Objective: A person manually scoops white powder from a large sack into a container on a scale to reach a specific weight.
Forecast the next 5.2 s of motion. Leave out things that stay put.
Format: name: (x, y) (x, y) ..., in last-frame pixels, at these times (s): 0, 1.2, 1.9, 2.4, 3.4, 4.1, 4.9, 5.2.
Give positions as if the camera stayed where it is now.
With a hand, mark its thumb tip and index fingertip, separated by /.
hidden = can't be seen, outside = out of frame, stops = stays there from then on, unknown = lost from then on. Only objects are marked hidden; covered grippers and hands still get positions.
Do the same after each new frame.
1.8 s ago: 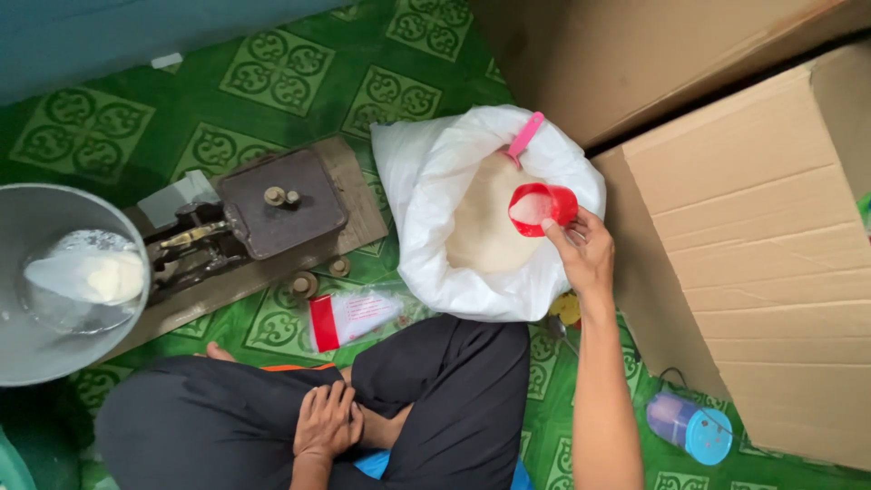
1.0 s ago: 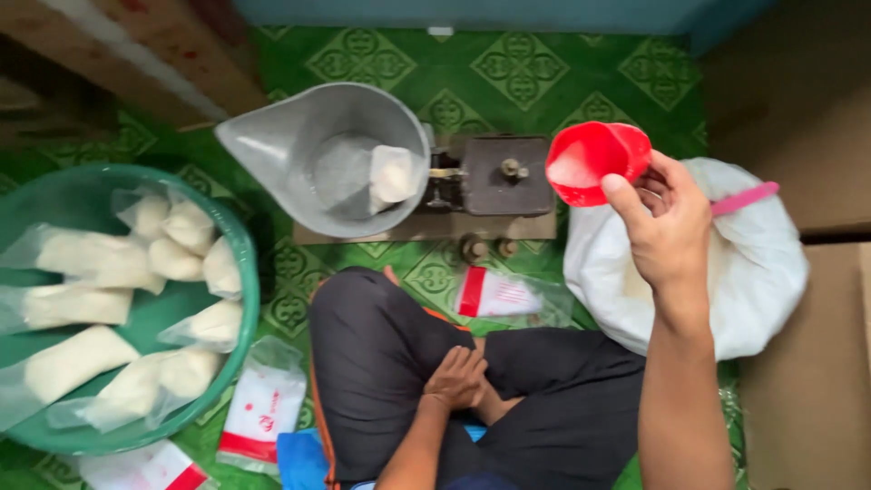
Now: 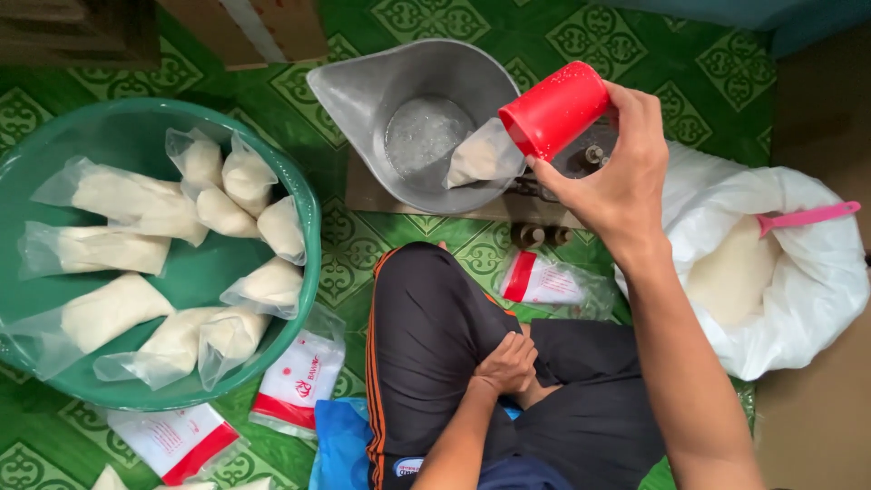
red plastic cup: (555, 110) (541, 111) (556, 114) (682, 176) (737, 258) (803, 287) (839, 244) (792, 185)
right hand: (539, 153)/(599, 87) (528, 159)/(584, 85) (534, 152)/(598, 97) (676, 204)/(714, 171) (710, 266)/(755, 257) (798, 300)/(824, 295) (853, 266)/(866, 254) (814, 208)/(821, 183)

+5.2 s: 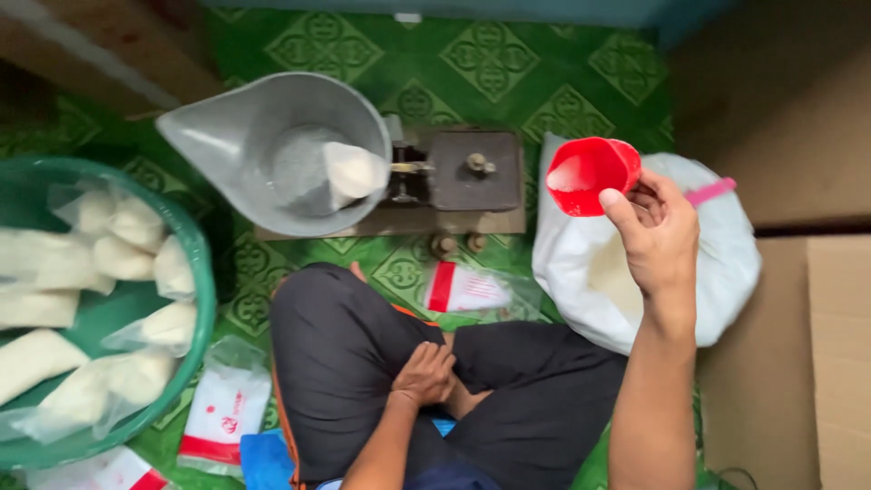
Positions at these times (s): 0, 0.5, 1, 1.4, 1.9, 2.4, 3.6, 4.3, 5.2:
red plastic cup: (593, 174) (400, 131) (346, 129) (337, 132) (364, 130) (531, 167) (642, 261) (708, 273) (698, 231)
right hand: (608, 194)/(623, 169) (400, 159)/(438, 109) (351, 172)/(370, 100) (346, 174)/(362, 102) (359, 170)/(399, 109) (536, 191)/(561, 158) (621, 274)/(660, 266) (709, 286)/(726, 279) (708, 254)/(730, 234)

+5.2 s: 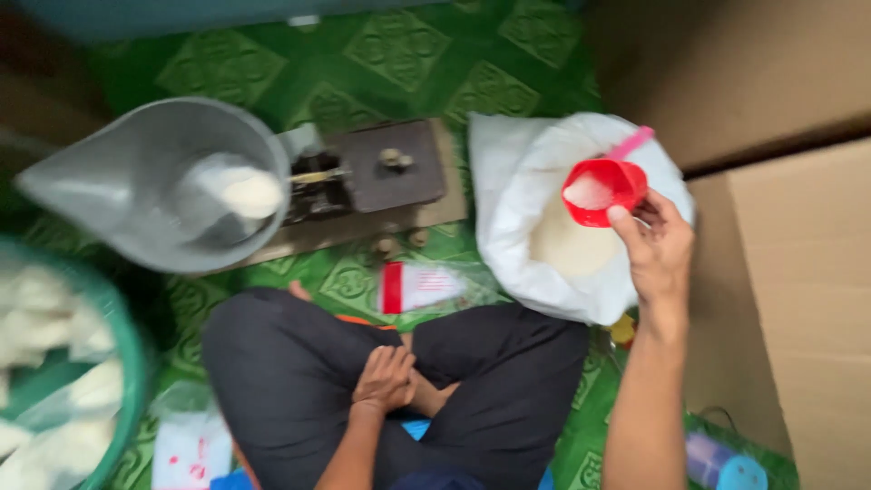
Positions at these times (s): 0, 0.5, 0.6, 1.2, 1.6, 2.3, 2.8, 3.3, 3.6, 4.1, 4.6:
red plastic cup: (604, 189) (343, 154) (301, 151) (202, 155) (194, 158) (191, 158) (257, 153) (477, 184) (639, 200) (574, 212) (612, 216)
right hand: (615, 211)/(636, 186) (350, 180)/(376, 128) (308, 179)/(334, 123) (220, 199)/(218, 121) (221, 200)/(203, 121) (220, 201)/(200, 123) (260, 181)/(289, 127) (485, 209)/(505, 170) (628, 220)/(669, 202) (553, 232)/(611, 199) (604, 226)/(621, 219)

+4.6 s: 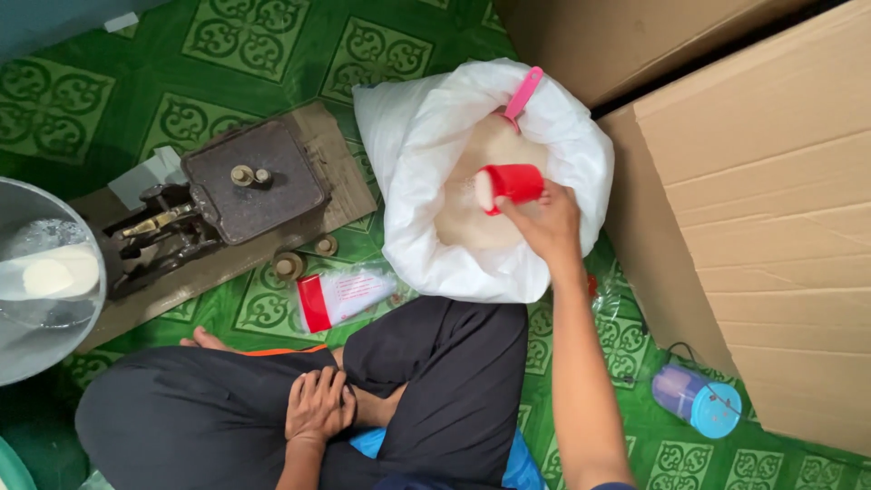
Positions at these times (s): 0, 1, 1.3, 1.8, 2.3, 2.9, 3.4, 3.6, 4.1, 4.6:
red plastic cup: (510, 186) (345, 187) (111, 236) outside outside outside (90, 229) (222, 216) (493, 200) (468, 201)
right hand: (499, 202)/(524, 185) (350, 213)/(382, 169) (112, 269)/(146, 201) outside outside outside (95, 265)/(119, 193) (226, 247)/(253, 190) (474, 223)/(526, 195) (443, 222)/(481, 195)

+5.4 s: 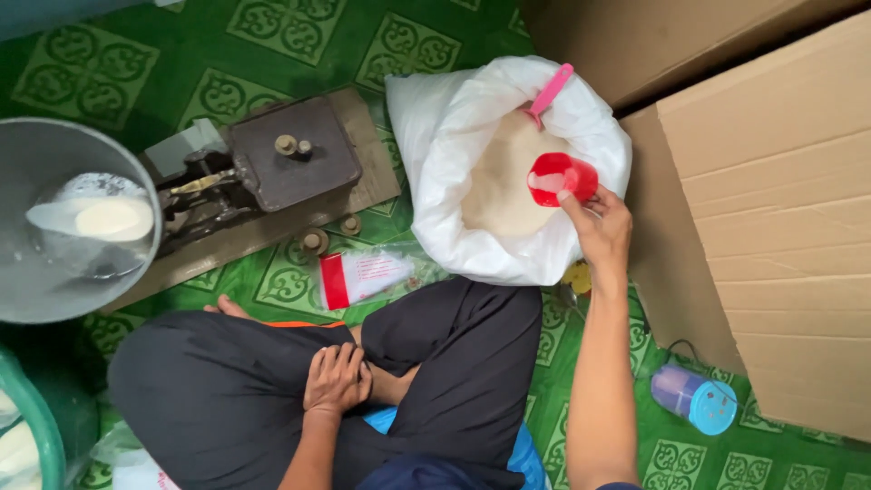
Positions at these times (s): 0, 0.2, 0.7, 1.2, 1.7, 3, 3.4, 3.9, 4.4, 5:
red plastic cup: (562, 180) (561, 167) (407, 143) (125, 170) (41, 195) (11, 194) (17, 189) outside outside (53, 180)
right hand: (563, 195)/(579, 185) (568, 183)/(583, 172) (412, 167)/(436, 131) (127, 201)/(161, 134) (66, 240)/(57, 156) (45, 243)/(20, 153) (52, 237)/(29, 150) (38, 250)/outside (29, 251)/outside (74, 223)/(76, 145)

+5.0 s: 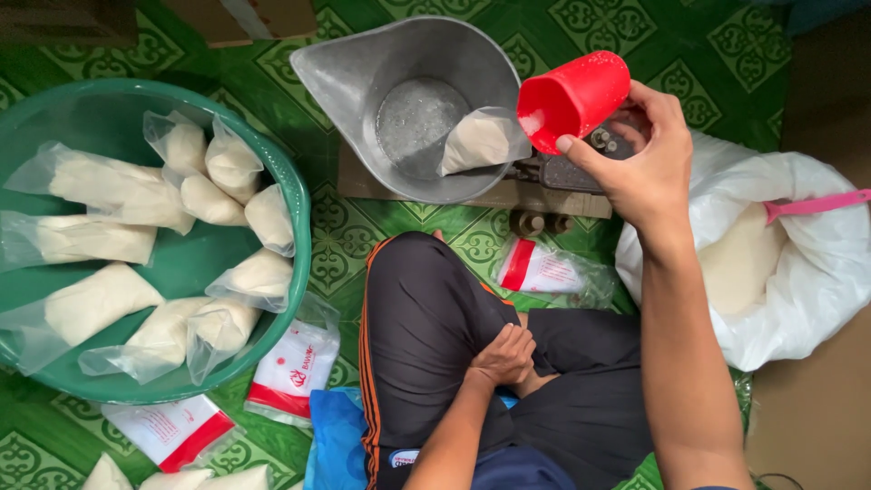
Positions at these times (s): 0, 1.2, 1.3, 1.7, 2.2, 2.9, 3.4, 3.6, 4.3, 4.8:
red plastic cup: (573, 101) (568, 99) (568, 99) (567, 101) (635, 181) (695, 362) (692, 345) (692, 343) stops
left hand: (530, 354)/(525, 346) (529, 353)/(525, 345) (529, 353)/(525, 346) (530, 354)/(526, 345) (528, 352)/(523, 344) (523, 270)/(527, 238) (487, 232)/(485, 197) (485, 235)/(484, 204) stops
right hand: (564, 141)/(614, 84) (549, 150)/(613, 81) (548, 150)/(611, 82) (553, 149)/(610, 83) (627, 209)/(669, 171) (704, 387)/(721, 365) (700, 368)/(718, 347) (701, 366)/(719, 343) stops

